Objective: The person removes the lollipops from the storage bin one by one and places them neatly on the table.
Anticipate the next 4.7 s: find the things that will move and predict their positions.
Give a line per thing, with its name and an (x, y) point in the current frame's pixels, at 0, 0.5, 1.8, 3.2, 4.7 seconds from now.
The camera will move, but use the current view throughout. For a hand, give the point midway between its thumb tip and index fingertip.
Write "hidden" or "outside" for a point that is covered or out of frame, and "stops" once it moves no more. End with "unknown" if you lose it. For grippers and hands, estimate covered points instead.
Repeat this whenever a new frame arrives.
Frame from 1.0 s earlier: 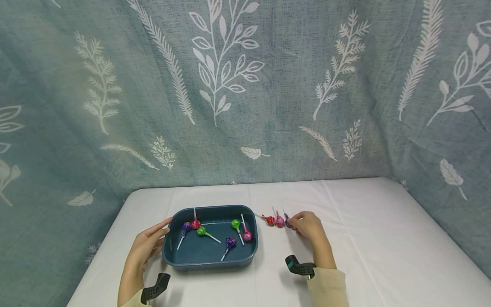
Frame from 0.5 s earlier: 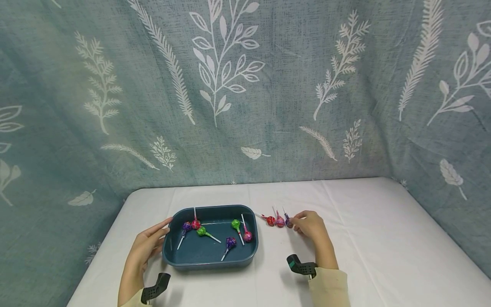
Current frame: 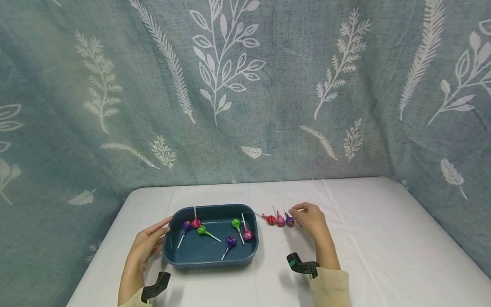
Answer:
right hand: (296, 209) (285, 208) (222, 204) (200, 218) (194, 218)

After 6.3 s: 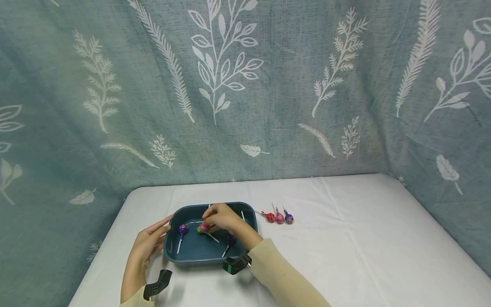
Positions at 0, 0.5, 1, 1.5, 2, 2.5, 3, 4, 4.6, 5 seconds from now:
pink lollipop: (205, 226) (211, 225) (223, 219) (226, 223) (235, 219) (242, 214) (247, 210) (268, 203) (286, 204) (293, 207)
right hand: (211, 218) (216, 216) (229, 211) (230, 216) (239, 211) (246, 207) (251, 204) (272, 198) (290, 199) (297, 202)

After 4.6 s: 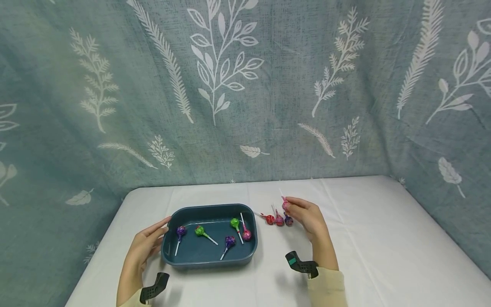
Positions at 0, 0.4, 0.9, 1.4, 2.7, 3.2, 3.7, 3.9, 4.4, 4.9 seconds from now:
pink lollipop: (286, 205) (293, 207) (298, 212) (298, 217) stops
right hand: (290, 200) (297, 203) (301, 208) (302, 214) (300, 215) (301, 215) (304, 209) (301, 205) (288, 200) (255, 200)

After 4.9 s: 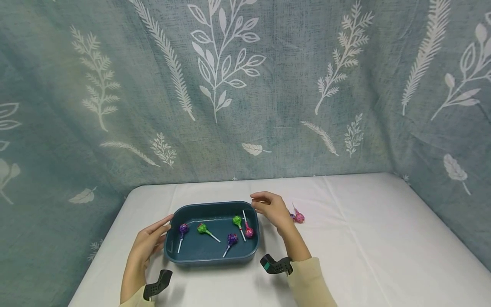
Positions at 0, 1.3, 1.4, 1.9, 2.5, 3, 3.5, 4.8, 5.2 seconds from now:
purple lollipop: (183, 230) (183, 230) (183, 230) (182, 232) (184, 234) (184, 233) (184, 235) (196, 234) (198, 234)
right hand: (257, 198) (201, 209) (197, 211) (191, 222) (194, 225) (193, 225) (191, 230) (204, 229) (207, 229)

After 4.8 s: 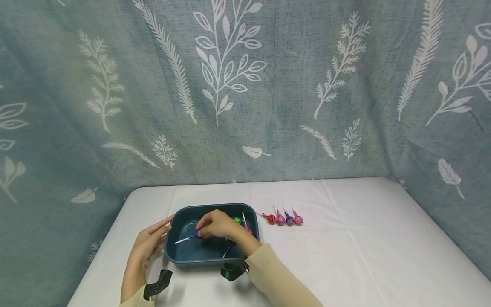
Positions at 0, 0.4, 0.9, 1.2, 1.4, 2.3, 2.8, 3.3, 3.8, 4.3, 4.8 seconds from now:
purple lollipop: (196, 235) (198, 234) (209, 230) (215, 228) (216, 227) (238, 214) (252, 208) (271, 202) (289, 203) (300, 208) (308, 214)
right hand: (205, 230) (208, 230) (219, 225) (224, 222) (225, 222) (248, 210) (260, 204) (279, 199) (297, 198) (308, 205) (315, 210)

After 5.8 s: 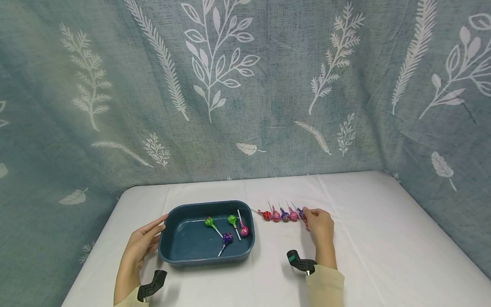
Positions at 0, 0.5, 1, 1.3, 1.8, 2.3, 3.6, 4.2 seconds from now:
right hand: (310, 209) (310, 209) (313, 210) (315, 208) (310, 205) (288, 202) (216, 215) (212, 220)

